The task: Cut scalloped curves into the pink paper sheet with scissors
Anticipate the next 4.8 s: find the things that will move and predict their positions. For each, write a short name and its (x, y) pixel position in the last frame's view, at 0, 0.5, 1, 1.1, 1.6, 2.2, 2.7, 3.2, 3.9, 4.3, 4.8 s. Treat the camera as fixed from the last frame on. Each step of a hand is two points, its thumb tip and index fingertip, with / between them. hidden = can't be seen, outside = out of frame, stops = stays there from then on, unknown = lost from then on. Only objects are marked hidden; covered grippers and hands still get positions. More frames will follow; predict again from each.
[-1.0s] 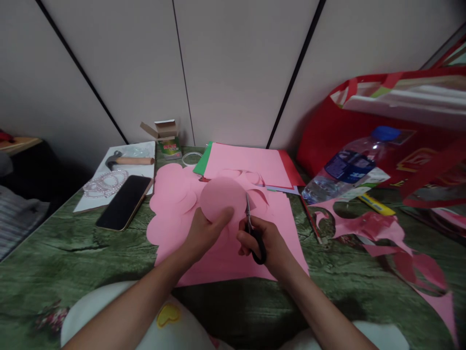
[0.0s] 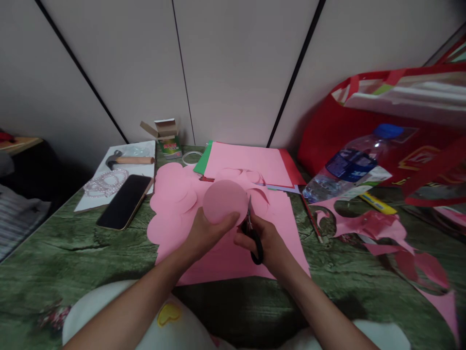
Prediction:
black-handled scissors: (251, 228) (252, 228) (253, 228) (253, 228) (252, 228) (252, 227) (251, 227) (252, 228) (278, 213) (265, 215) (294, 211)
pink paper circle: (225, 202) (225, 201) (225, 200) (225, 200) (224, 197) (224, 200) (224, 200) (224, 201) (199, 180) (197, 176) (182, 184)
left hand: (237, 213)/(229, 204) (236, 213)/(233, 210) (234, 211)/(230, 210) (235, 211)/(231, 209) (232, 209)/(229, 212) (235, 212)/(231, 213) (234, 212)/(231, 212) (234, 213)/(231, 211) (207, 188)/(211, 203) (205, 183)/(205, 198) (219, 194)/(212, 195)
right hand: (232, 237)/(240, 232) (234, 231)/(241, 232) (234, 231)/(242, 232) (234, 231)/(242, 232) (234, 232)/(241, 232) (233, 232)/(239, 230) (233, 239)/(240, 230) (233, 235)/(241, 231) (265, 205)/(267, 207) (250, 212)/(256, 207) (286, 195)/(285, 200)

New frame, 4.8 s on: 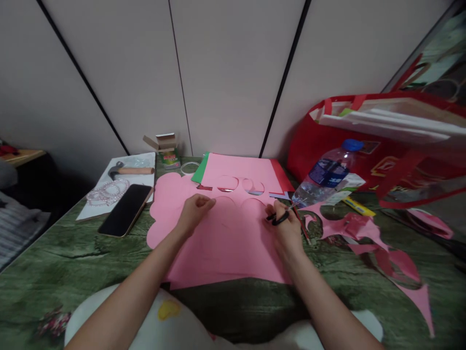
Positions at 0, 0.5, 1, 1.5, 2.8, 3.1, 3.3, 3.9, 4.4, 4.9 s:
black-handled scissors: (282, 215) (294, 213) (282, 214) (265, 217) (269, 215) (257, 218) (237, 236) (241, 235) (241, 233) (245, 233)
pink paper sheet with round cutouts: (231, 231) (231, 231) (232, 230) (230, 231) (231, 198) (223, 188) (217, 191) (220, 194) stops
left hand: (216, 200)/(209, 201) (200, 196)/(199, 196) (209, 200)/(209, 200) (217, 202)/(216, 208) (229, 208)/(214, 225) (220, 197)/(214, 213) (219, 195)/(217, 207) (230, 211)/(225, 221) (232, 217)/(218, 234) (233, 219)/(223, 235)
right hand: (275, 200)/(275, 205) (282, 201)/(287, 203) (269, 204)/(278, 204) (251, 219)/(260, 210) (259, 202)/(264, 207) (243, 217)/(251, 216) (218, 244)/(224, 237) (223, 243)/(229, 235) (225, 233)/(233, 229) (228, 234)/(237, 225)

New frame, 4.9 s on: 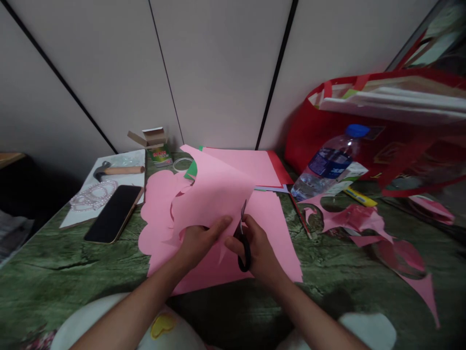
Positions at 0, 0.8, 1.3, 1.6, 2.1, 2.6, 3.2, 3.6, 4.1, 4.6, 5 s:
right hand: (223, 239)/(233, 227) (224, 237)/(232, 226) (226, 236)/(232, 223) (226, 236)/(232, 224) (227, 233)/(233, 226) stops

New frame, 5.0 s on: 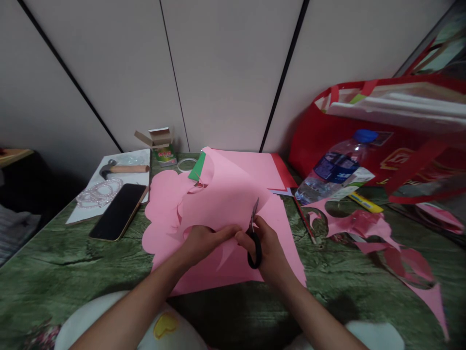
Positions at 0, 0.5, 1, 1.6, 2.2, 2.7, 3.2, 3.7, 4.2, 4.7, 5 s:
left hand: (236, 228)/(220, 244) (236, 228)/(218, 244) (236, 228)/(221, 244) (236, 228)/(221, 243) (230, 222)/(222, 235) (229, 223)/(221, 231) (231, 223)/(223, 233) (230, 222)/(225, 228) (228, 222)/(221, 225) (230, 221)/(224, 224) (230, 224)/(223, 228)

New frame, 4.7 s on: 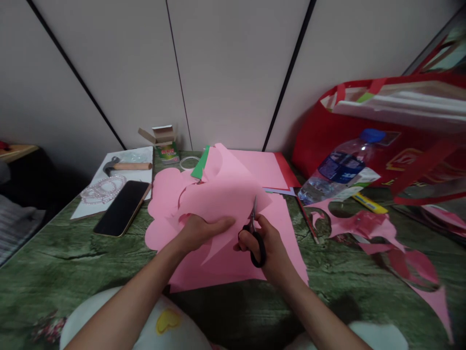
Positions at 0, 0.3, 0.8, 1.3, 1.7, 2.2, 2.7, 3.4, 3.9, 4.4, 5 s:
left hand: (233, 218)/(226, 222) (233, 222)/(226, 226) (233, 220)/(226, 223) (228, 222)/(220, 223) (228, 221)/(220, 218) (221, 223)/(229, 206) (233, 214)/(230, 228) (230, 214)/(231, 217) (228, 217)/(228, 222) (231, 217)/(228, 219) (229, 215)/(228, 223)
right hand: (238, 229)/(244, 221) (237, 233)/(245, 219) (238, 230)/(245, 218) (237, 230)/(245, 222) (238, 231)/(244, 221) (251, 217)/(249, 232) (240, 225)/(243, 230) (240, 229)/(242, 222) (240, 229)/(242, 223) (240, 229)/(243, 219) (240, 227)/(245, 219)

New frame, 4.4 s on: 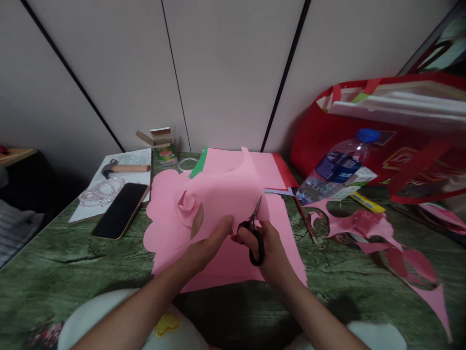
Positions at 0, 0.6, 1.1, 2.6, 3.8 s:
left hand: (228, 218)/(226, 221) (227, 216)/(226, 225) (228, 216)/(232, 223) (227, 221)/(225, 234) (227, 219)/(221, 239)
right hand: (238, 230)/(241, 220) (238, 228)/(243, 220) (238, 227)/(243, 221) (235, 240)/(244, 218) (236, 236)/(244, 218)

